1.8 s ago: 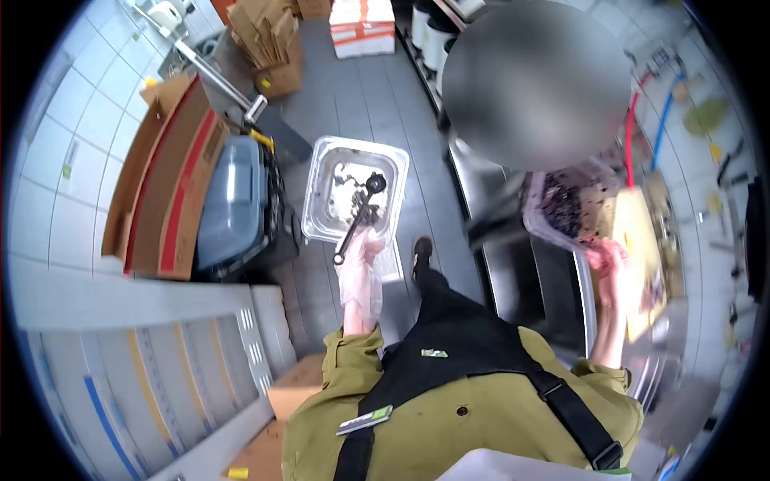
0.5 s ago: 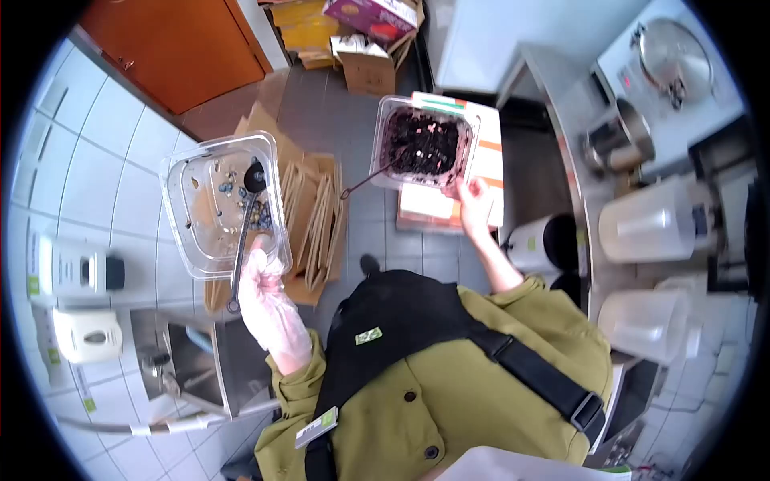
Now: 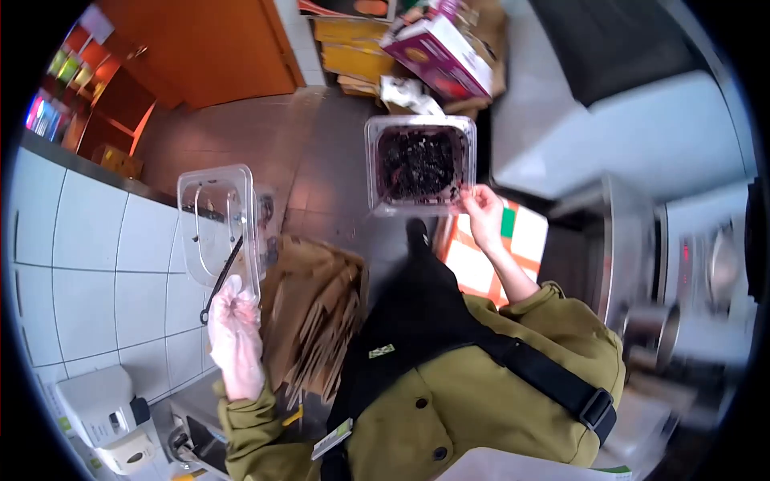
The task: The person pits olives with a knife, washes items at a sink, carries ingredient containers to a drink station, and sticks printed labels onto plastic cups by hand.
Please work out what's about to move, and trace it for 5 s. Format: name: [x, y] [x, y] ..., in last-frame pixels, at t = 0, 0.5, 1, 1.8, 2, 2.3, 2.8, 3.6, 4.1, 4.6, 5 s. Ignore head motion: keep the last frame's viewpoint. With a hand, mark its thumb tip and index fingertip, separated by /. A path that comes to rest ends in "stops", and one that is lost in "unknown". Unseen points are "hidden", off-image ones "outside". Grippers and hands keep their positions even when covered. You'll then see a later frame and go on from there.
clear tub with a few blueberries and a scoop: [223, 228] [197, 137] [154, 82] [68, 160] [59, 187] [52, 232] [50, 316] [92, 440] [110, 471] outside hidden
clear tub of dark fruit pieces: [420, 165] [291, 68] [215, 34] [87, 135] [79, 167] [66, 223] [60, 300] [87, 423] [124, 476] outside outside
left hand: [223, 285]/[233, 279] [202, 154]/[200, 158] [163, 90]/[164, 90] [74, 155]/[75, 155] [64, 180]/[65, 180] [56, 222]/[56, 222] [51, 306]/[51, 305] [90, 432]/[90, 433] [109, 466]/[108, 465] outside unknown
right hand: [462, 193]/[463, 196] [327, 71]/[332, 74] [242, 31]/[244, 32] [98, 124]/[99, 125] [86, 155]/[88, 155] [69, 212]/[70, 212] [60, 288]/[61, 287] [83, 414]/[84, 413] [116, 469]/[117, 468] [119, 476]/[120, 475] [121, 479]/[121, 478]

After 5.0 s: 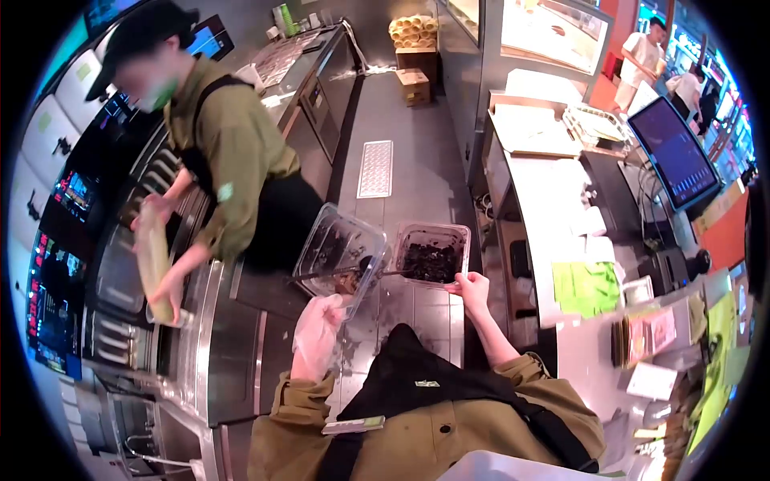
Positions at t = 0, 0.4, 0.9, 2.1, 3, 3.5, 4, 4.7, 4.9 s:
clear tub with a few blueberries and a scoop: [340, 254] [368, 97] [348, 50] [315, 31] [290, 42] stops
clear tub of dark fruit pieces: [432, 254] [438, 118] [413, 52] [317, 20] [312, 39] stops
clear disposable glove: hidden hidden hidden hidden hidden hidden [355, 6] outside outside
left hand: [331, 300]/[335, 301] [363, 110]/[365, 112] [349, 51]/[350, 52] [315, 27]/[315, 28] [295, 40]/[296, 41] [306, 14]/[308, 14] outside/[358, 0] [351, 30]/[351, 30] [351, 25]/[351, 26]
right hand: [458, 275]/[457, 281] [455, 129]/[454, 133] [425, 55]/[426, 58] [326, 16]/[326, 16] [317, 31]/[318, 32] [316, 14]/[315, 14] [362, 4]/[362, 4] outside [357, 5]/[355, 5]

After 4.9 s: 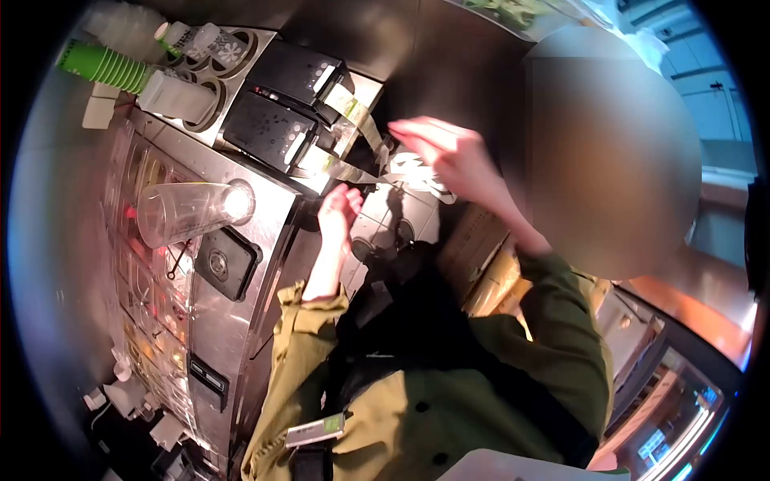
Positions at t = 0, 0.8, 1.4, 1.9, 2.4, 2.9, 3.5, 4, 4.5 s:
frosted plastic cup: [224, 46] [216, 42] [198, 16] [70, 88] [63, 230] [222, 339] [203, 347] [193, 370] [193, 370]
white and green printed label: hidden [343, 102] [318, 92] [142, 69] [66, 204] [212, 349] [212, 334] [151, 320] hidden
white and green printed label: hidden hidden hidden hidden hidden hidden [349, 104] [353, 101] [271, 71]
label printer paper strip: [361, 120] [357, 113] hidden hidden [336, 125] [336, 125] [344, 119] [333, 110] hidden
left hand: [343, 196]/[347, 187] [189, 36]/[184, 33] [183, 5]/outside [64, 202]/[35, 180] [113, 305]/[116, 302] [209, 355]/[196, 332] [215, 328]/[207, 365] [52, 173]/[48, 162] [233, 31]/[220, 19]
right hand: [433, 128]/[422, 113] [344, 88]/[343, 82] [313, 66]/[319, 49] [100, 50]/[117, 18] unknown

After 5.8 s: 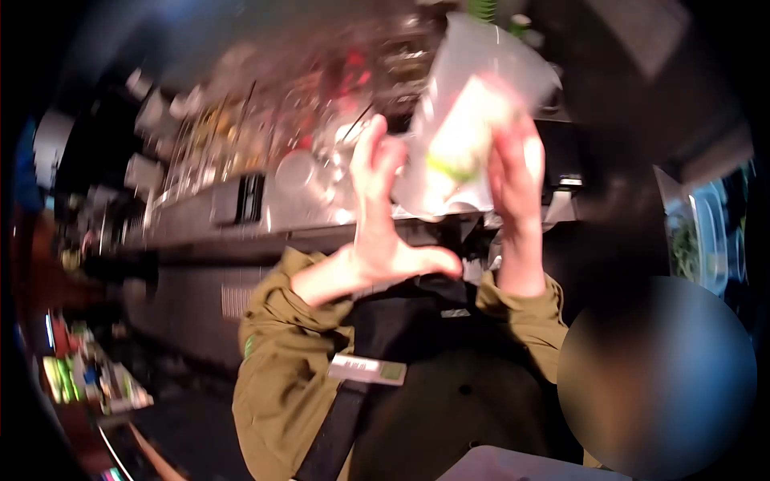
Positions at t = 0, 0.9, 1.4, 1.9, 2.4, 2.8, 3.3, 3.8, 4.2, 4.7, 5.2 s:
frosted plastic cup: [472, 118] [298, 177] stops
frosted plastic cup: [536, 54] [536, 54] [536, 54] [536, 54] [536, 54] [536, 47] [535, 46] [530, 49] [536, 45] outside [548, 42]
white and green printed label: [469, 130] [333, 195] [333, 195] [333, 195] hidden hidden hidden hidden hidden hidden hidden
white and green printed label: hidden hidden [591, 315] [613, 320] [649, 204] [600, 86] [589, 92] [589, 111] [592, 117] [616, 84] [554, 36]
label printer paper strip: hidden [564, 235] [589, 262] [605, 270] [605, 261] stops
left hand: [453, 200]/[412, 149] [315, 218]/[294, 220] [588, 275]/[594, 280] [601, 289]/[609, 297] [593, 234]/[594, 237] [544, 34]/[539, 26] [541, 42]/[536, 32] [538, 41]/[519, 31] [540, 45]/[534, 27] outside [477, 82]/[439, 54]
right hand: [481, 131]/[467, 90] [570, 255]/[572, 249] [608, 280]/[610, 264] [607, 306]/[617, 301] [661, 202]/[659, 204] [600, 97]/[600, 100] [586, 113]/[587, 115] [587, 131]/[587, 132] [588, 136]/[588, 138] [605, 95]/[608, 98] [560, 28]/[563, 31]

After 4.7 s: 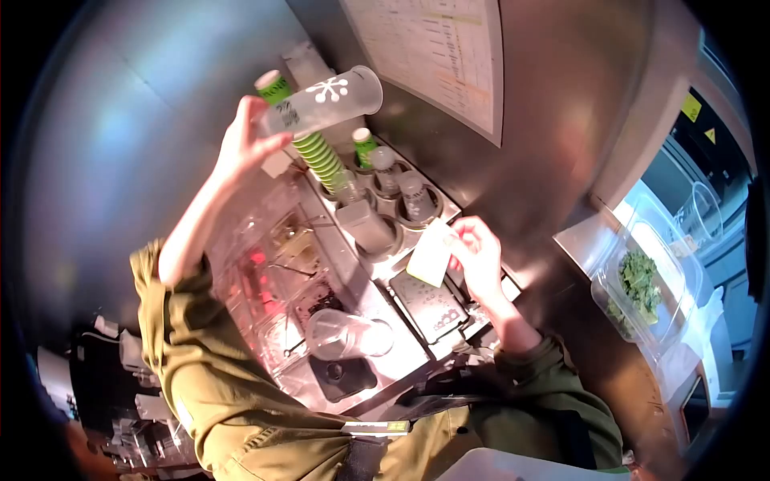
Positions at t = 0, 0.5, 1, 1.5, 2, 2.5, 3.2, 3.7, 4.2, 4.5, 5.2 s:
frosted plastic cup: [321, 103] [270, 412] [312, 440] [295, 415] [297, 417] hidden hidden hidden hidden hidden hidden
white and green printed label: [432, 253] [283, 395] [323, 444] [310, 415] [311, 416] hidden hidden hidden hidden hidden hidden
white and green printed label: hidden hidden hidden hidden hidden hidden hidden [480, 392] [489, 384] [471, 425] [466, 430]
label printer paper strip: [518, 407] [518, 407] [518, 407] [498, 345] [491, 344] [491, 344] [491, 344] [491, 344] [491, 344] [491, 344] [494, 316]
label printer paper strip: [458, 350] [458, 350] [458, 350] [458, 350] [462, 371] [466, 376] [500, 408] [468, 383] [464, 368] stops
left hand: [292, 136]/[268, 108] [285, 415]/[255, 393] [327, 427]/[306, 426] [326, 406]/[304, 410] [440, 403]/[440, 392] [451, 379]/[465, 373] [472, 409]/[483, 399] [477, 392]/[485, 381] [482, 396]/[487, 390] [482, 399]/[486, 392] [478, 395]/[478, 387]
right hand: [444, 238]/[450, 234] [289, 359]/[302, 334] [464, 358]/[468, 344] [512, 346]/[517, 332] [477, 380]/[478, 373] [478, 383]/[476, 377] [522, 398]/[524, 394] [505, 406]/[503, 399] [497, 377]/[496, 370] [468, 420]/[466, 413] [500, 311]/[508, 294]

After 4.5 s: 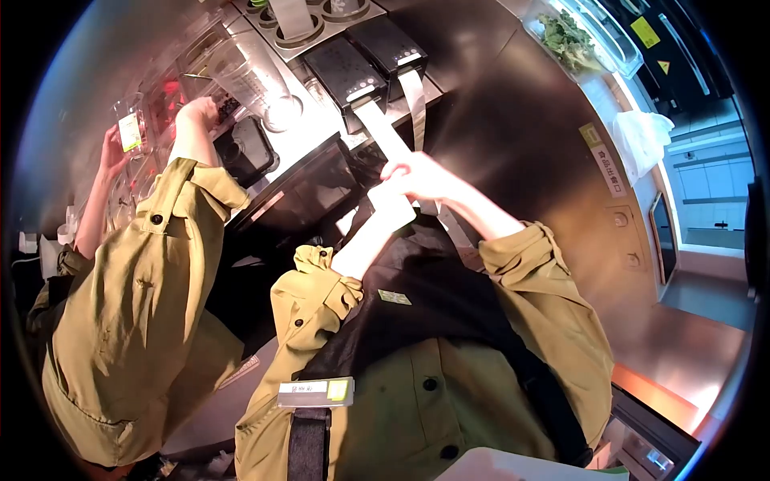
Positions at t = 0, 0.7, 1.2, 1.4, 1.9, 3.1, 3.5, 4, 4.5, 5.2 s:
white and green printed label: [395, 207] [388, 228] [390, 233] [392, 234] [396, 231] hidden [429, 193] [439, 193] [431, 111] hidden
white and green printed label: hidden hidden hidden hidden hidden [471, 143] [475, 144] [496, 153] [492, 88] [406, 19]
label printer paper strip: [414, 106] [415, 105] [430, 104] [439, 112] [449, 121] [449, 97] [450, 96] [454, 100] [423, 38] hidden
left hand: [405, 179]/[409, 171] [400, 179]/[399, 174] [396, 177]/[395, 174] [393, 179]/[392, 176] [405, 174]/[403, 170] [444, 126]/[470, 118] [458, 132]/[481, 132] [478, 147]/[492, 149] [472, 52]/[469, 62] outside
right hand: [392, 183]/[388, 176] [422, 98]/[430, 89] [450, 128]/[446, 127] [463, 141]/[459, 128] [475, 155]/[476, 137] [480, 137]/[488, 128] [492, 141]/[494, 133] [519, 152]/[523, 145] [502, 78]/[507, 73] [409, 14]/[410, 13]

